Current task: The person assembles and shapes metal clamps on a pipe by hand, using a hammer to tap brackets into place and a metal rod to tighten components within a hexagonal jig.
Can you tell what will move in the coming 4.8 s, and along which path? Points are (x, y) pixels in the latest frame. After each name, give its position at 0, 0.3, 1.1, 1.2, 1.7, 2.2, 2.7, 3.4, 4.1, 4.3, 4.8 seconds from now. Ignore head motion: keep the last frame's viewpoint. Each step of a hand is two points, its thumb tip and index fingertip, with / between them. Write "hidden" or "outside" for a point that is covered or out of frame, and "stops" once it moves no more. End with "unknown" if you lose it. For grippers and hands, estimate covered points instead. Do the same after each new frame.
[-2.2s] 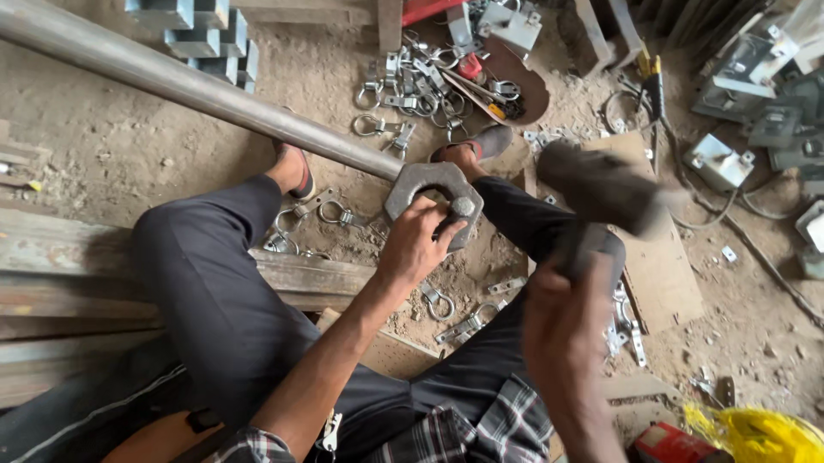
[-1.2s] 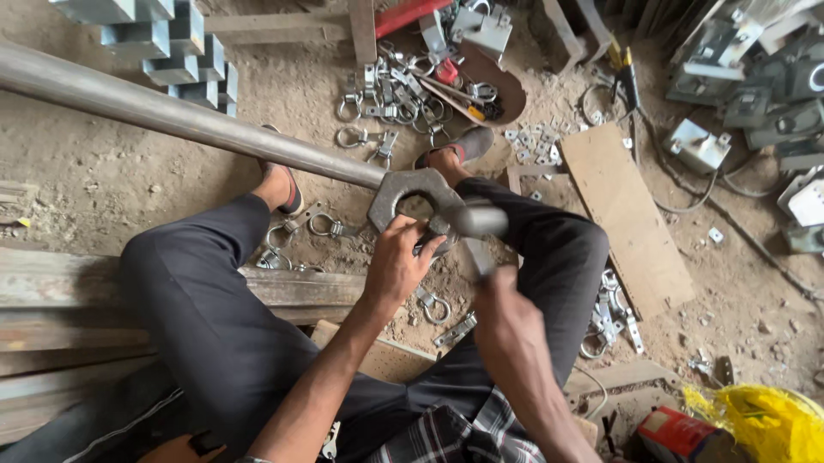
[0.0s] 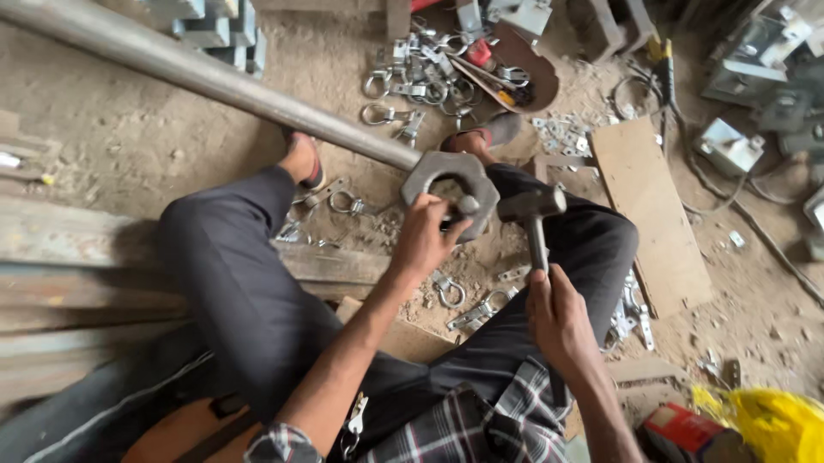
steel hammer: (537, 239) (548, 263) (522, 243) (522, 242) (541, 226) (538, 222) (497, 243) (563, 219) (784, 285) (504, 247) (554, 273)
left hand: (466, 224)/(457, 206) (464, 223)/(456, 203) (467, 228)/(461, 206) (467, 231)/(462, 208) (472, 231)/(460, 208) (469, 233)/(458, 211) (468, 236)/(458, 214) (462, 232)/(451, 209) (463, 235)/(456, 215) (460, 233)/(453, 216) (476, 195)/(459, 233)
right hand: (535, 277)/(527, 288) (539, 288)/(517, 298) (524, 276)/(510, 295) (524, 273)/(514, 294) (544, 270)/(541, 273) (540, 263)/(538, 267) (502, 282)/(505, 274) (562, 265)/(560, 271) (563, 270)/(569, 262) (505, 286)/(514, 277) (556, 295)/(538, 306)

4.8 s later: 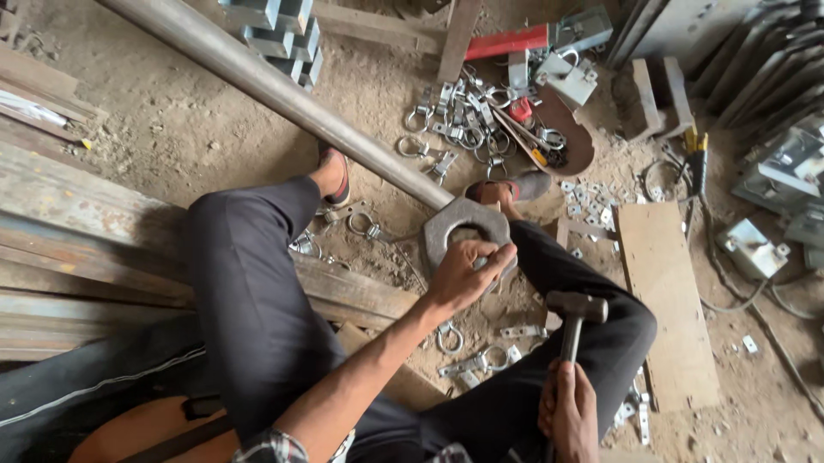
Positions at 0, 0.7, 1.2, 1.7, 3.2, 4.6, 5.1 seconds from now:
steel hammer: (570, 338) (598, 348) (541, 325) (592, 348) (577, 340) stops
short steel punch: (487, 262) (485, 270) (462, 262) hidden (448, 277) (452, 277) (450, 260)
left hand: (509, 250)/(485, 282) (465, 229)/(476, 213) (458, 221)/(479, 239) (449, 322)/(441, 327) (464, 294)/(462, 276) (470, 293)/(465, 277) (465, 256)/(464, 252)
right hand: (570, 361)/(549, 368) (589, 360)/(561, 361) (542, 354)/(513, 364) (593, 366)/(569, 370) (581, 356)/(559, 366) stops

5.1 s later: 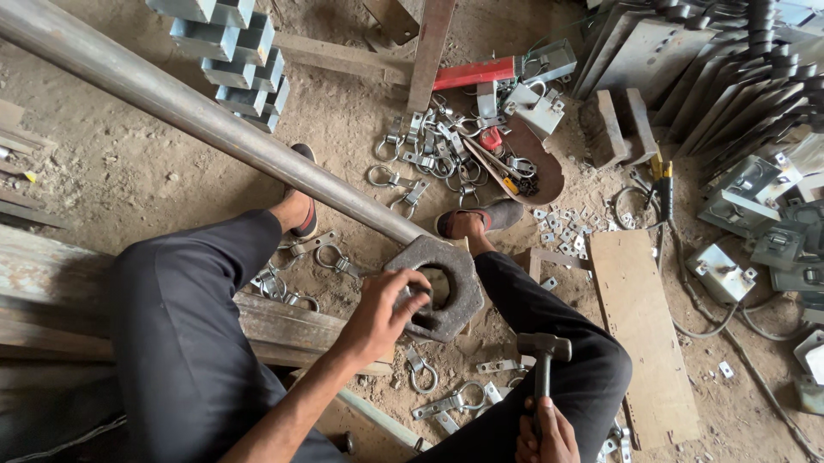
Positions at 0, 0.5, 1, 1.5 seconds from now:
left hand: (424, 296)/(425, 289) (421, 302)/(423, 283) (429, 308)/(433, 295) (433, 316)/(436, 302)

